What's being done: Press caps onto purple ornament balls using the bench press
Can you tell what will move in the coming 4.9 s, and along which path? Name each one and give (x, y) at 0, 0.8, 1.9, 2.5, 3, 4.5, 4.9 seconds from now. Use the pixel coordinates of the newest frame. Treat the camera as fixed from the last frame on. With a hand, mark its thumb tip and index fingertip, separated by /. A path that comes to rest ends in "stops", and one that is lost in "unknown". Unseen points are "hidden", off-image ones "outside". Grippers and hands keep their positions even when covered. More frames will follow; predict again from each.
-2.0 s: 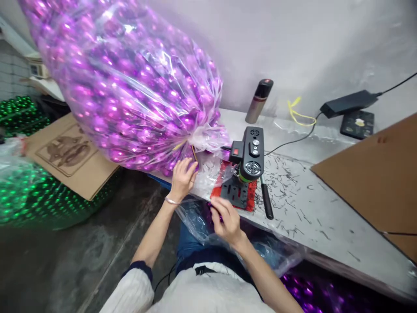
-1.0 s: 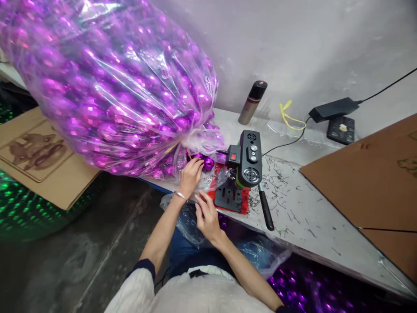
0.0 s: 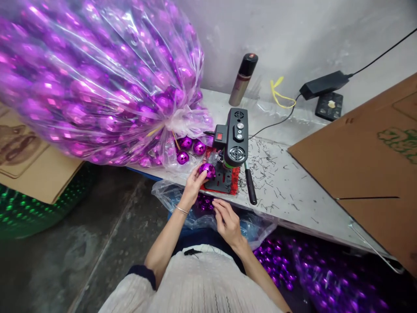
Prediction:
black press lever handle: (251, 187) (251, 187) (242, 193) (248, 192) (244, 193) (247, 193) (242, 195)
purple ornament ball: (207, 171) (222, 173) (222, 174) (221, 184) hidden hidden hidden
purple ornament ball: (183, 157) (183, 157) (183, 157) (183, 157) (184, 156) (222, 173) (222, 173)
left hand: (207, 171)/(204, 163) (226, 180)/(220, 164) (227, 182)/(220, 166) (225, 199)/(219, 178) (180, 162)/(190, 151) (227, 181)/(219, 165) (226, 181)/(220, 165)
right hand: (218, 211)/(211, 202) (246, 204)/(265, 195) (237, 195)/(231, 194) (242, 187)/(235, 192) (239, 187)/(233, 194) (240, 186)/(235, 192) (238, 192)/(231, 193)

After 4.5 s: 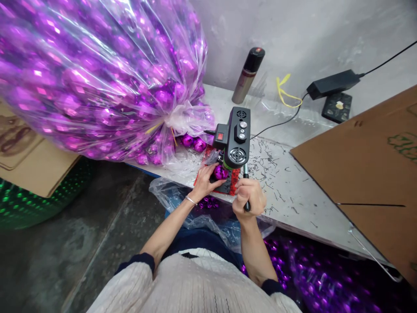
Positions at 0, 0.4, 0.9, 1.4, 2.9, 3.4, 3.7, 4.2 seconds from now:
black press lever handle: (246, 196) (240, 197) (234, 196) (245, 196) (253, 193) (242, 197) (240, 196) (234, 195)
purple ornament ball: (221, 172) (220, 173) (220, 173) (216, 191) hidden hidden hidden hidden
purple ornament ball: (199, 144) (199, 144) (199, 144) (199, 144) (220, 174) stops
left hand: (225, 181)/(219, 164) (225, 181)/(219, 164) (225, 179)/(219, 164) (217, 204)/(211, 179) (223, 181)/(216, 166) stops
right hand: (239, 188)/(233, 193) (236, 194)/(229, 194) (233, 194)/(227, 196) (241, 187)/(233, 194) (248, 183)/(239, 191) (237, 193)/(231, 195) (236, 196)/(230, 195) (230, 193)/(225, 194)

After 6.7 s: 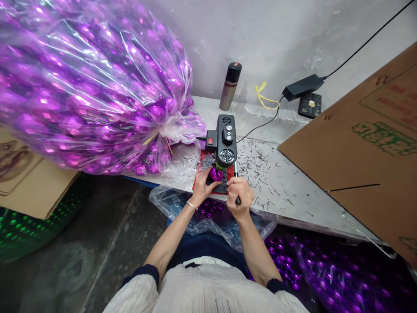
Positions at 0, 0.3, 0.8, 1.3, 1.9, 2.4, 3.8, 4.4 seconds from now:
purple ornament ball: (216, 174) (216, 174) (216, 174) (214, 186) hidden hidden hidden hidden
purple ornament ball: hidden hidden hidden hidden hidden (189, 147) (216, 173) (217, 174)
left hand: (220, 182)/(213, 166) (220, 181)/(213, 167) (221, 182)/(213, 167) (217, 194)/(212, 179) (194, 145)/(192, 141) (194, 146)/(187, 139) (222, 181)/(213, 166) (222, 181)/(214, 166)

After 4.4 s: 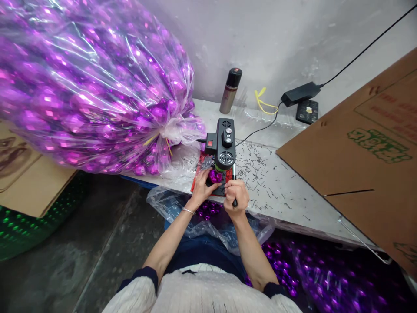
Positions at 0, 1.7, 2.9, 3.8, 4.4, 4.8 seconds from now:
right hand: (230, 189)/(224, 193) (230, 188)/(223, 194) (235, 182)/(228, 190) (233, 184)/(226, 191) stops

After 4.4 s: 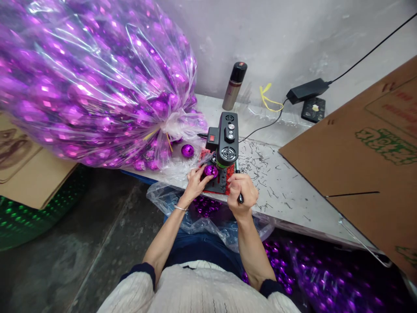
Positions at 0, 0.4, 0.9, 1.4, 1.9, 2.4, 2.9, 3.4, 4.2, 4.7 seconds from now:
purple ornament ball: (210, 171) (217, 173) (216, 173) (216, 173) (216, 172) (216, 201) hidden hidden hidden hidden
purple ornament ball: (188, 151) (188, 151) (188, 151) (188, 151) (188, 151) (188, 151) (192, 154) (211, 170) (216, 173) (216, 174)
left hand: (212, 176)/(207, 165) (221, 179)/(215, 165) (220, 179)/(214, 166) (220, 179)/(213, 166) (219, 178)/(213, 166) (208, 183)/(198, 166) (194, 155)/(190, 150) (215, 177)/(209, 165) (220, 181)/(213, 166) (220, 181)/(214, 166)
right hand: (233, 182)/(226, 189) (232, 182)/(226, 188) (230, 188)/(224, 191) (230, 190)/(223, 192) (230, 189)/(223, 193) (233, 184)/(226, 192) (234, 183)/(227, 190) (239, 175)/(231, 184) (234, 183)/(227, 189) (231, 190)/(224, 191)

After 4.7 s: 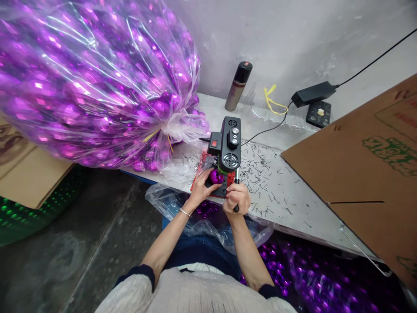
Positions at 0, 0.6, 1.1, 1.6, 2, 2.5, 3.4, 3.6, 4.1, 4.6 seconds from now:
black press lever handle: (237, 199) (238, 198) (240, 198) (240, 198) (247, 193) (245, 195) (240, 198) (237, 198) (236, 199) (233, 199)
purple ornament ball: (217, 177) (216, 176) (218, 202) hidden hidden hidden hidden hidden hidden hidden
purple ornament ball: hidden hidden hidden (183, 145) (200, 173) (215, 179) stops
left hand: (221, 184)/(215, 169) (220, 184)/(215, 169) (185, 158)/(183, 147) (191, 147)/(187, 139) (201, 170)/(199, 165) (216, 184)/(214, 169) (221, 185)/(216, 169) stops
right hand: (232, 196)/(225, 197) (236, 192)/(227, 196) (236, 189)/(229, 196) (236, 189)/(229, 197) (241, 182)/(233, 191) (240, 185)/(231, 193) (235, 192)/(228, 196) (233, 195)/(226, 197) stops

